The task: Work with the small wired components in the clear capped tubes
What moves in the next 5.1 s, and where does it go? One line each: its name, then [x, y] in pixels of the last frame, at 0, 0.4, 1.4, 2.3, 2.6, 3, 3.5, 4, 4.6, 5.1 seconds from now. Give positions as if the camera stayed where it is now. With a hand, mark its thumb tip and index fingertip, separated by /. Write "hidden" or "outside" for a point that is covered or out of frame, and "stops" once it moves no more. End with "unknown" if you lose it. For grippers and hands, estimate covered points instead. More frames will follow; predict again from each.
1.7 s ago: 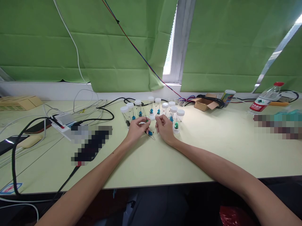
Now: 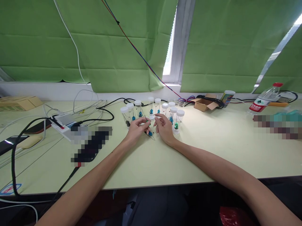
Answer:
right hand: [156, 118]/[154, 116] [156, 117]/[158, 122] [156, 118]/[154, 118] [157, 116]/[159, 125] [158, 116]/[159, 125] [156, 117]/[155, 118] [156, 117]/[155, 117] [156, 117]/[157, 124] [155, 117]/[158, 126] [155, 117]/[158, 127]

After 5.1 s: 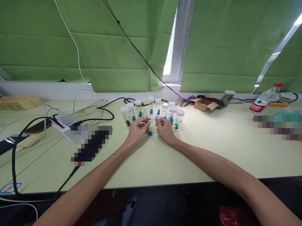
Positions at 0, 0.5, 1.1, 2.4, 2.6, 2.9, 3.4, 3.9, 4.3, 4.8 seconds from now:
left hand: [153, 123]/[152, 121] [152, 122]/[152, 121] [150, 121]/[148, 120] [148, 120]/[142, 114] [148, 119]/[146, 116] [148, 119]/[148, 121] stops
right hand: [155, 117]/[159, 126] [155, 117]/[158, 127] [157, 117]/[158, 125] [149, 128]/[147, 128] [147, 129]/[144, 130] [147, 130]/[145, 132] [148, 128]/[145, 132] [151, 126]/[148, 124] [150, 127]/[150, 122] [149, 128]/[149, 123]

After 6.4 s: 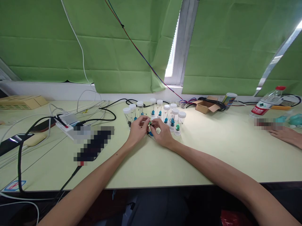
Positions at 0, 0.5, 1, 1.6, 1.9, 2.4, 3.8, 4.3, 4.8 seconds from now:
left hand: [151, 119]/[150, 121] [150, 119]/[149, 120] [152, 121]/[152, 120] [153, 124]/[156, 123] [153, 124]/[157, 123] [153, 126]/[156, 124] [153, 124]/[154, 122] stops
right hand: [152, 128]/[151, 123] [153, 125]/[154, 122] [156, 120]/[157, 121] [155, 121]/[157, 123] [155, 121]/[157, 123] [155, 121]/[157, 124] [155, 120]/[154, 124] stops

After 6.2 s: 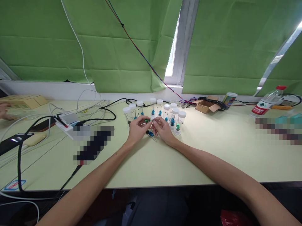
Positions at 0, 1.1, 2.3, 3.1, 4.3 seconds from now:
right hand: [153, 121]/[153, 121] [153, 121]/[153, 123] [155, 119]/[154, 128] [154, 119]/[155, 127] [155, 118]/[156, 126]

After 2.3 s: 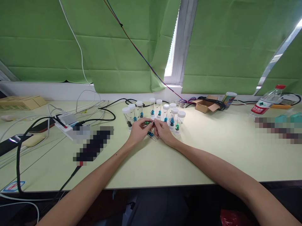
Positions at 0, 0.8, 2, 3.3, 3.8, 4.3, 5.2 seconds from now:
left hand: [155, 123]/[153, 123] [155, 124]/[154, 123] [152, 119]/[152, 123] stops

